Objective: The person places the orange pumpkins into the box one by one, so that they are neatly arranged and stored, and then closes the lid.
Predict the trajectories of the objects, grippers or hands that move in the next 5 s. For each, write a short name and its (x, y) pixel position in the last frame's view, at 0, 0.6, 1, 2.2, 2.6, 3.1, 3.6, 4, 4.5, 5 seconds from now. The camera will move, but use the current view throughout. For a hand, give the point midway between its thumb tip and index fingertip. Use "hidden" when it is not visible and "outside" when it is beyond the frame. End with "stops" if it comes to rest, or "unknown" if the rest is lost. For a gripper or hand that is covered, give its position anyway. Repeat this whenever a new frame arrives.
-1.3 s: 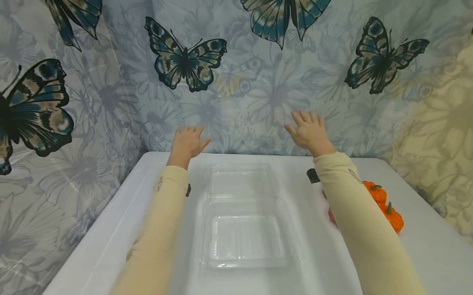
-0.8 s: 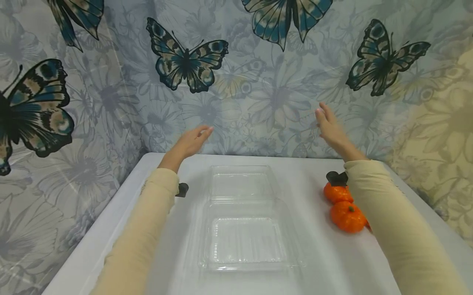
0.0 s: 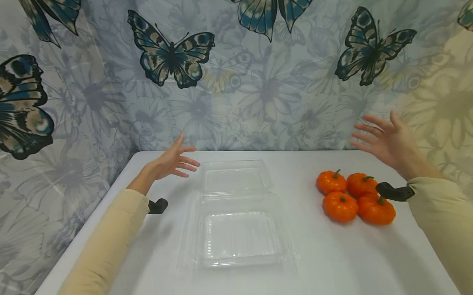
small orange pumpkin: (376, 210) (376, 210) (376, 210) (380, 202) (369, 175) (320, 154) (280, 156) (255, 166) (234, 189) (231, 197)
clear plastic clamshell box: (238, 216) (238, 216) (238, 216) (248, 207) stops
left hand: (195, 142) (199, 177) (205, 190) (224, 188) (226, 187) unknown
right hand: (383, 113) (401, 163) (400, 190) (401, 198) (388, 173) (336, 151) (291, 153) (265, 164) (242, 187) (239, 195)

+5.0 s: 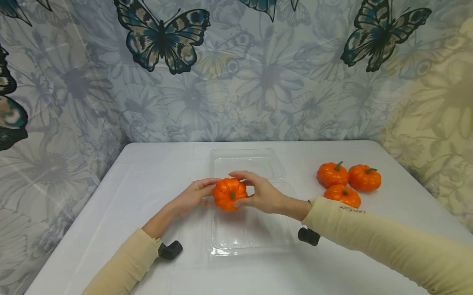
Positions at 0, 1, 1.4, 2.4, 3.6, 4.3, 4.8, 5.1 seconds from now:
small orange pumpkin: (230, 194) (230, 200) (232, 204) (231, 202) (227, 200) stops
right hand: (238, 191) (238, 199) (239, 200) (243, 196) (281, 154) (354, 143) (376, 163) (368, 174)

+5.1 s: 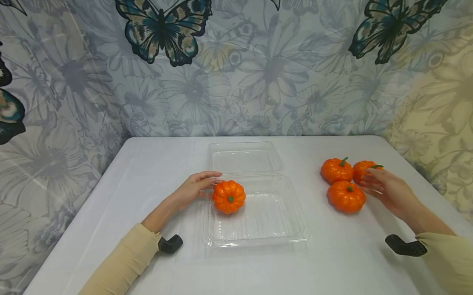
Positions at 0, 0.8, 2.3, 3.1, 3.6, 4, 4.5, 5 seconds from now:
small orange pumpkin: (346, 197) (342, 200) (340, 176) (304, 171) (279, 181) (265, 194) (254, 205) (245, 213)
right hand: (375, 171) (361, 190) (357, 173) (320, 168) (293, 180) (276, 192) (264, 203) (257, 210)

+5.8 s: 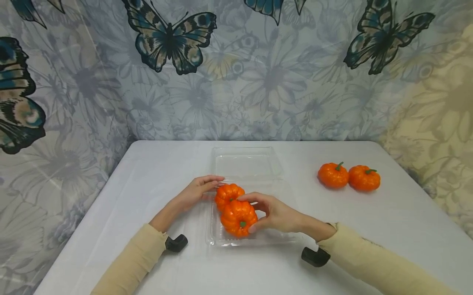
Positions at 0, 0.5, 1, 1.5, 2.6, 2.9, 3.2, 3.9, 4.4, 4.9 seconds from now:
right hand: (248, 216) (244, 219) (241, 220) (242, 218) (279, 176) (298, 164) (326, 155) (373, 154) (398, 163) (407, 170)

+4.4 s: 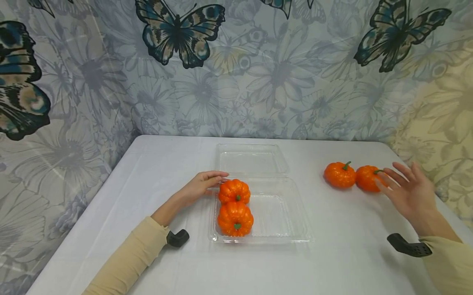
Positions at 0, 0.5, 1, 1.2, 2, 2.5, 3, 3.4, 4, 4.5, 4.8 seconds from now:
small orange pumpkin: (370, 179) (370, 179) (370, 179) (370, 179) (373, 179) (380, 176) (390, 163) (380, 156) (354, 148) (331, 154) (318, 158)
right hand: (410, 163) (419, 171) (412, 173) (402, 171) (389, 176) (396, 173) (406, 157) (392, 149) (367, 144) (344, 152) (329, 156)

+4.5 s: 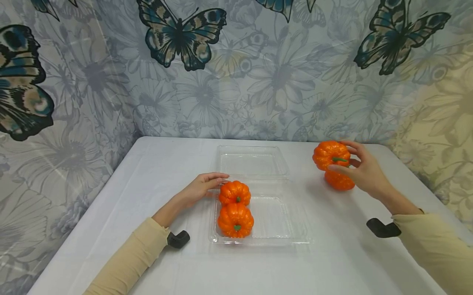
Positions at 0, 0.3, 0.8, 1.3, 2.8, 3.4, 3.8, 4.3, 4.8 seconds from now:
small orange pumpkin: (331, 156) (318, 159) (302, 165) (284, 173) (268, 198) stops
right hand: (344, 154) (329, 158) (311, 163) (293, 173) (273, 197) (274, 197) (275, 195) (282, 191) (303, 168)

